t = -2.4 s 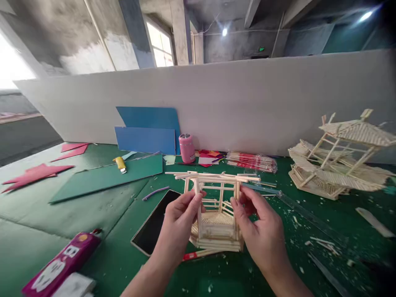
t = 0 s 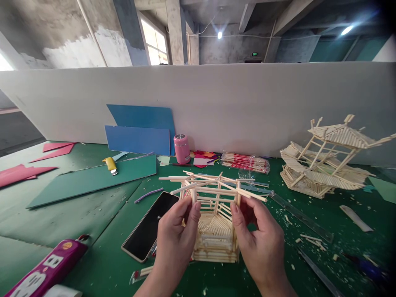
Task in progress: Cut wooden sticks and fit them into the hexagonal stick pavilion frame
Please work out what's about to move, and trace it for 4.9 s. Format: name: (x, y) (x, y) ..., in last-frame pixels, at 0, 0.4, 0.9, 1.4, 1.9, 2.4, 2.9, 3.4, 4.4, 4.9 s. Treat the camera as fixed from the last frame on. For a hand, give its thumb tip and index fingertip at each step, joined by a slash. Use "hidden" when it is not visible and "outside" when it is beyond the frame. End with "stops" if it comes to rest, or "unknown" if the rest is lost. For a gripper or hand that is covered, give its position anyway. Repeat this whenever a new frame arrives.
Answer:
left hand: (200, 207)/(201, 215) (202, 207)/(202, 215) (202, 207)/(205, 212) (201, 208)/(198, 221) (201, 208)/(201, 216) (202, 209)/(204, 220) (202, 209)/(203, 223) (203, 212)/(206, 224) (203, 215)/(205, 230) (202, 211)/(203, 226)
right hand: (234, 208)/(234, 201) (235, 209)/(235, 202) (234, 211)/(235, 204) (234, 212)/(236, 204) (235, 213)/(237, 206) (238, 213)/(239, 206) (237, 214)/(238, 206) stops

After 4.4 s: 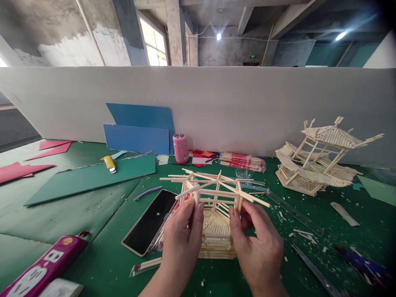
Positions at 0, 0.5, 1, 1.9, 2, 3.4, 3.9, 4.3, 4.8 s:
hexagonal stick pavilion frame: (215, 214) (213, 215) (215, 214) (214, 215) (215, 214) (233, 215) (231, 212) (226, 199) (224, 197)
left hand: (202, 208)/(203, 223) (201, 206)/(202, 219) (201, 207)/(204, 220) (203, 208)/(205, 220) (202, 208)/(205, 220) (240, 202)/(239, 222) (238, 202)/(236, 221) (236, 210)/(236, 214) (242, 220)/(246, 232)
right hand: (233, 211)/(235, 203) (233, 211)/(236, 201) (235, 209)/(237, 204) (234, 212)/(237, 206) (234, 212)/(238, 206) (258, 207)/(254, 204) (257, 207)/(250, 202) (254, 207)/(249, 196) (254, 204)/(247, 193)

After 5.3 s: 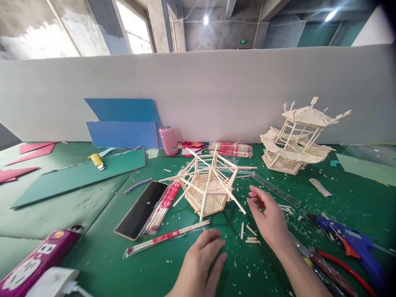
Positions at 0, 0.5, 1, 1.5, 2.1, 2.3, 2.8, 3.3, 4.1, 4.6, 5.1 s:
chopstick pair in red-printed wrapper: (167, 237) (167, 237) (168, 238) (194, 250) (161, 231) (154, 232) (140, 234) stops
short wooden stick: hidden hidden hidden hidden hidden hidden (257, 162) (248, 218) (212, 192) (205, 191) (206, 189)
left hand: (222, 255)/(232, 249) (183, 251)/(188, 254) (176, 236)/(176, 248) (202, 256)/(207, 269) (167, 233)/(169, 239) (160, 234)/(161, 238) (184, 225)/(189, 221) (205, 204)/(213, 206) (207, 194)/(214, 191) (208, 191)/(215, 188) (211, 191)/(221, 184)
right hand: (250, 198)/(249, 189) (240, 253)/(237, 244) (229, 262)/(225, 253) (219, 255)/(212, 251) (243, 178)/(241, 173) (237, 176)/(235, 171) (255, 160)/(256, 163) (253, 214)/(251, 211) (220, 189)/(217, 195) (217, 184)/(210, 192) (217, 183)/(212, 189)

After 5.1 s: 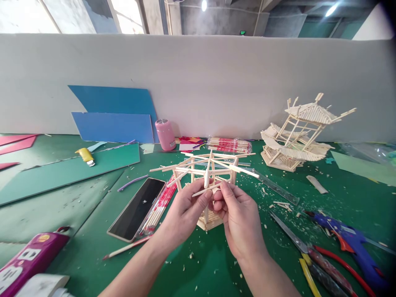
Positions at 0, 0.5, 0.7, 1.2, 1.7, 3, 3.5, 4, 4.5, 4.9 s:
left hand: (215, 191)/(225, 183) (215, 190)/(224, 182) (214, 190)/(221, 180) (212, 187)/(218, 179) (213, 188)/(220, 181) (216, 186)/(220, 177) (210, 185)/(213, 177) (212, 189)/(218, 180) (213, 188)/(218, 177) (214, 187)/(218, 181)

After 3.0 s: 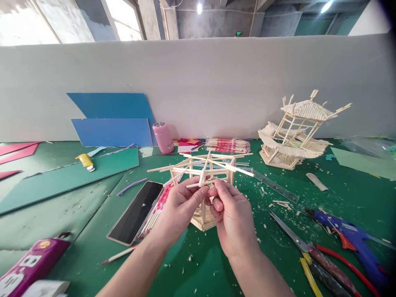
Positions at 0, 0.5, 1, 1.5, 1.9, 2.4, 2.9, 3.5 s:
short wooden stick: (204, 184) (205, 184) (202, 187) (202, 187) (202, 187) (203, 187) (204, 200) (215, 217)
left hand: (211, 188)/(215, 178) (205, 187)/(208, 178) (207, 191)/(213, 181) (208, 190)/(213, 179) (208, 189)/(213, 182) (210, 186)/(214, 185) (206, 199)/(215, 193) (211, 222)/(214, 212)
right hand: (216, 179)/(213, 188) (219, 178)/(215, 187) (215, 181)/(212, 195) (215, 182)/(211, 189) (216, 182)/(211, 190) (215, 181)/(210, 191) (214, 192)/(210, 203) (221, 216)/(215, 229)

